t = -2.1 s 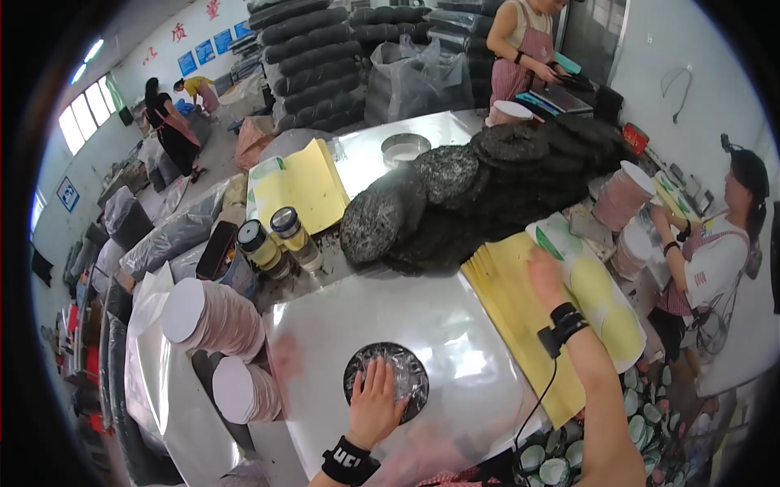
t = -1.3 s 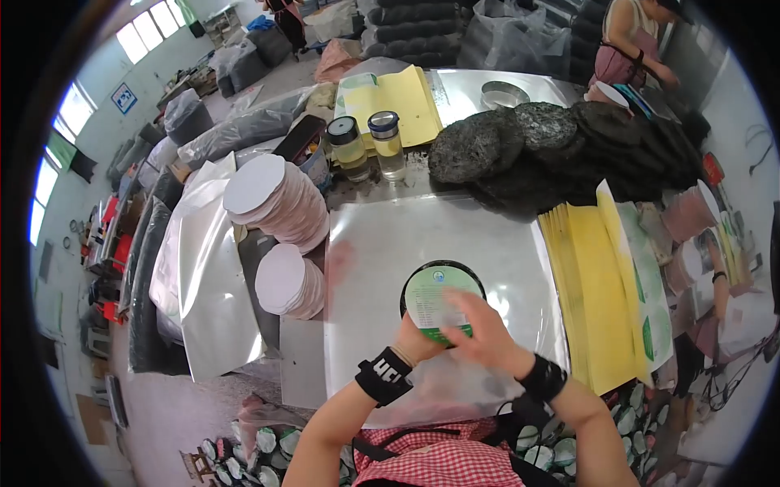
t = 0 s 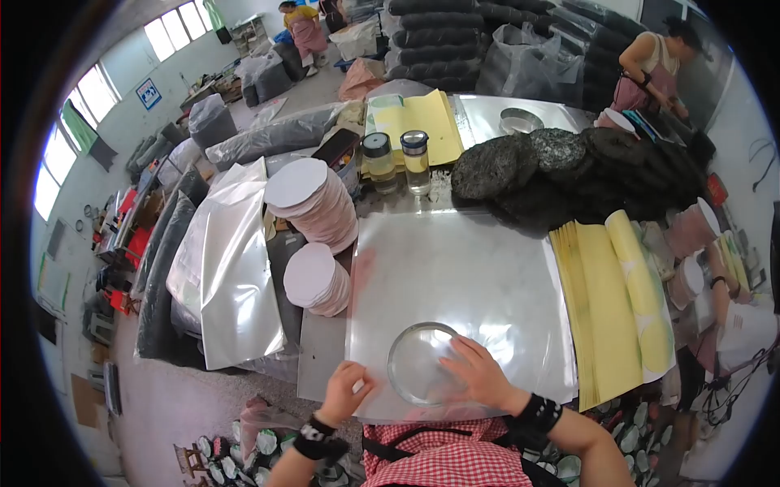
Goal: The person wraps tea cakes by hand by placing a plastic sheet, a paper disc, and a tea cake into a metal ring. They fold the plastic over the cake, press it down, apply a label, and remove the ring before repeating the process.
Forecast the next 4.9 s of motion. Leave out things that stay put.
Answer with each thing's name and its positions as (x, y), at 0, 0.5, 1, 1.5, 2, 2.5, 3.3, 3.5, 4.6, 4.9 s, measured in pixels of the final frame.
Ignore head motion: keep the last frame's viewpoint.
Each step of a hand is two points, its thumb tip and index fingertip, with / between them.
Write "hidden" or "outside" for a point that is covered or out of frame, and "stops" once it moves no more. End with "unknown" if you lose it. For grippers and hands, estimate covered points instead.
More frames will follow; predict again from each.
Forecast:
metal ring: (428, 363) (402, 407) (455, 301) stops
dark round tea cake: (486, 169) (486, 169) (486, 169) (481, 170) (462, 279) (457, 294) (456, 294) (453, 298) (454, 302) (457, 303)
clear plastic sheet: (457, 310) (460, 302) (455, 298) (455, 298) (455, 298) (456, 306) (453, 315) (455, 317) (453, 282) (465, 287)
left hand: (376, 384)/(371, 378) (372, 364)/(375, 359) (333, 307)/(324, 285) (330, 306)/(323, 290) (447, 326)/(451, 308) (443, 316)/(443, 264) (420, 442)/(433, 434) (413, 350)/(401, 309) (418, 296)/(412, 281) (468, 309)/(463, 291)
right hand: (445, 391)/(444, 363) (445, 426)/(444, 407) (489, 421)/(482, 406) (508, 164)/(518, 166) (509, 281)/(508, 286) (467, 289)/(466, 266) (461, 321)/(466, 274) (456, 327)/(463, 290) (445, 304)/(444, 282) (502, 264)/(499, 258)

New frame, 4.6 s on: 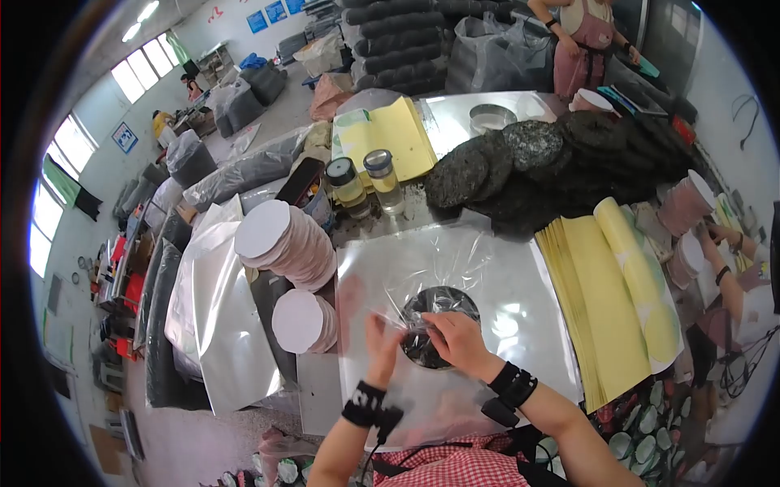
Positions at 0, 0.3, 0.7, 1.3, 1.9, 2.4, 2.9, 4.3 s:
metal ring: (440, 328) (440, 328) (440, 328) (440, 328) (440, 328) (440, 328) (440, 328) (425, 379)
clear plastic sheet: (439, 304) (452, 306) (448, 327) (444, 321) (445, 327) (445, 327) (444, 321) hidden
round green and white label: hidden hidden hidden hidden (666, 335) (667, 330) (496, 322) hidden
yellow label backing sheet: (641, 280) (641, 280) (641, 280) (641, 280) (614, 295) stops
left hand: (401, 328)/(394, 312) (455, 333)/(447, 316) (442, 324)/(428, 300) (458, 347)/(447, 314) (461, 356)/(447, 313) (459, 353)/(445, 313) (460, 349)/(456, 316) (390, 396)/(381, 376)
right hand: (430, 333)/(425, 311) (485, 281)/(483, 274) (460, 309)/(450, 318) (456, 323)/(456, 319) (586, 318)/(599, 318) (659, 344)/(660, 341) (506, 350)/(516, 315) (399, 397)/(392, 389)

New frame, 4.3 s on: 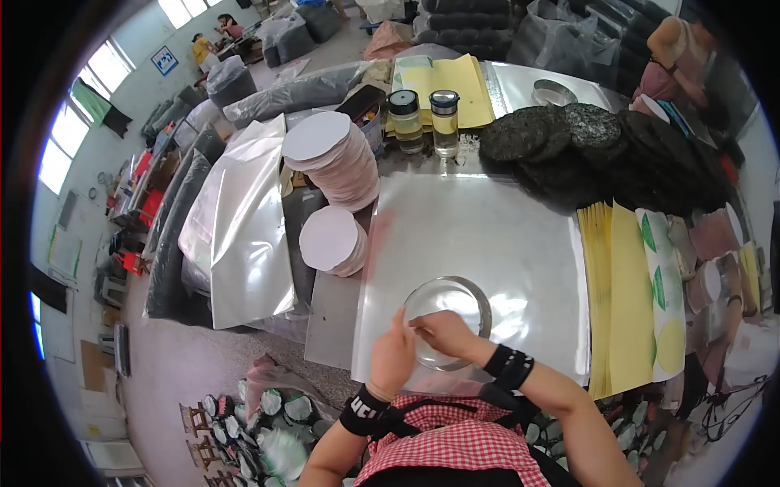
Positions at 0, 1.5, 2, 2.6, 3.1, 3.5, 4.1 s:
metal ring: (446, 323) (480, 272) stops
dark round tea cake: (514, 134) (514, 134) (518, 134) (481, 263) (477, 271) stops
left hand: (410, 331)/(406, 309) (347, 261)/(345, 249) (346, 256)/(345, 249) (478, 287)/(469, 258) (467, 292)/(464, 247) (436, 355)/(440, 340) (485, 329)/(479, 279)
right hand: (417, 335)/(411, 326) (555, 352)/(555, 349) (532, 143)/(544, 147) (514, 281)/(519, 275) (486, 265)/(487, 243) (482, 291)/(488, 242) (544, 284)/(563, 265)

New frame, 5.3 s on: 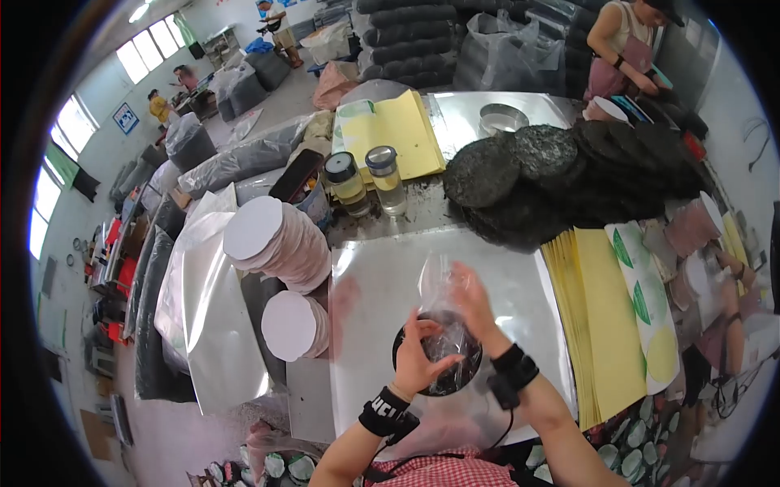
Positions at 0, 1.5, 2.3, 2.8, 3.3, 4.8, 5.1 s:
metal ring: (436, 353) (436, 353) (436, 353) (446, 372) (423, 412) (440, 340) (440, 340)
dark round tea cake: (436, 353) hidden (438, 361) (437, 372) hidden hidden hidden
clear plastic sheet: (444, 317) hidden hidden (439, 369) hidden hidden hidden
round green and white label: (650, 298) (662, 298) (435, 364) (437, 364) hidden hidden hidden
right hand: (451, 287)/(452, 272) (667, 322)/(670, 318) (446, 357)/(446, 326) (418, 393)/(405, 359) (403, 422)/(396, 404) (494, 470)/(484, 464) (487, 265)/(493, 262)

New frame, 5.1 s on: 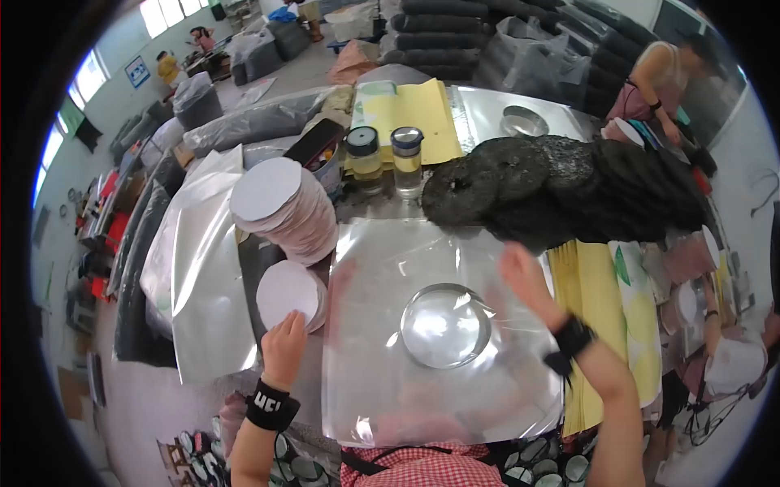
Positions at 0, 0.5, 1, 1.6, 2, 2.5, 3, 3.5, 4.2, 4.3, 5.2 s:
dark round tea cake: (458, 192) (463, 299) (447, 325) (444, 327) (444, 328) (444, 332) (444, 333) (449, 334) stops
clear plastic sheet: (444, 331) (444, 331) (445, 335) (443, 342) (443, 342) (442, 331) (450, 323) (456, 318) (455, 333) stops
left hand: (301, 323)/(301, 313) (445, 385)/(450, 365) (431, 352)/(437, 295) (451, 379)/(444, 343) (401, 463)/(415, 454) (451, 386)/(439, 345) (437, 348)/(432, 328) (455, 346)/(447, 317) (450, 353)/(446, 327) (447, 351)/(451, 317) (467, 363)/(455, 316)
right hand: (499, 260)/(504, 258) (501, 318)/(496, 326) (454, 328)/(457, 287) (448, 329)/(453, 295) (447, 359)/(454, 300) (518, 406)/(524, 387) (454, 343)/(486, 305) (485, 290)/(500, 276) (454, 367)/(448, 350) (459, 370)/(453, 356) (616, 285)/(620, 272)

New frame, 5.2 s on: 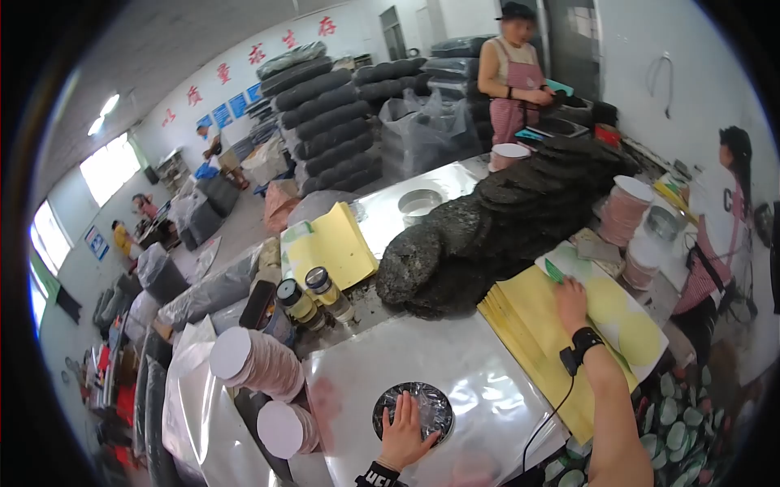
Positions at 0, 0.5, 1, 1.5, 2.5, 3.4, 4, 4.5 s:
metal ring: (412, 416) (412, 416) (412, 416) (412, 416) (422, 444) outside (397, 413) (397, 413)
dark round tea cake: (412, 416) (411, 416) (411, 416) (407, 416) (398, 426) hidden hidden hidden
clear plastic sheet: (418, 413) (418, 412) (417, 412) (412, 416) (403, 423) hidden hidden hidden
round green and white label: (563, 267) (563, 267) (546, 266) (402, 421) (387, 432) hidden hidden hidden
white paper disc: (279, 429) (279, 429) (279, 429) (279, 429) (279, 429) (279, 429) (278, 426) (319, 418)
right hand: (559, 292)/(557, 279) (563, 283)/(565, 274) (556, 258)/(554, 255) (426, 451)/(419, 412) (403, 433)/(392, 407) outside outside (455, 232)/(469, 220)

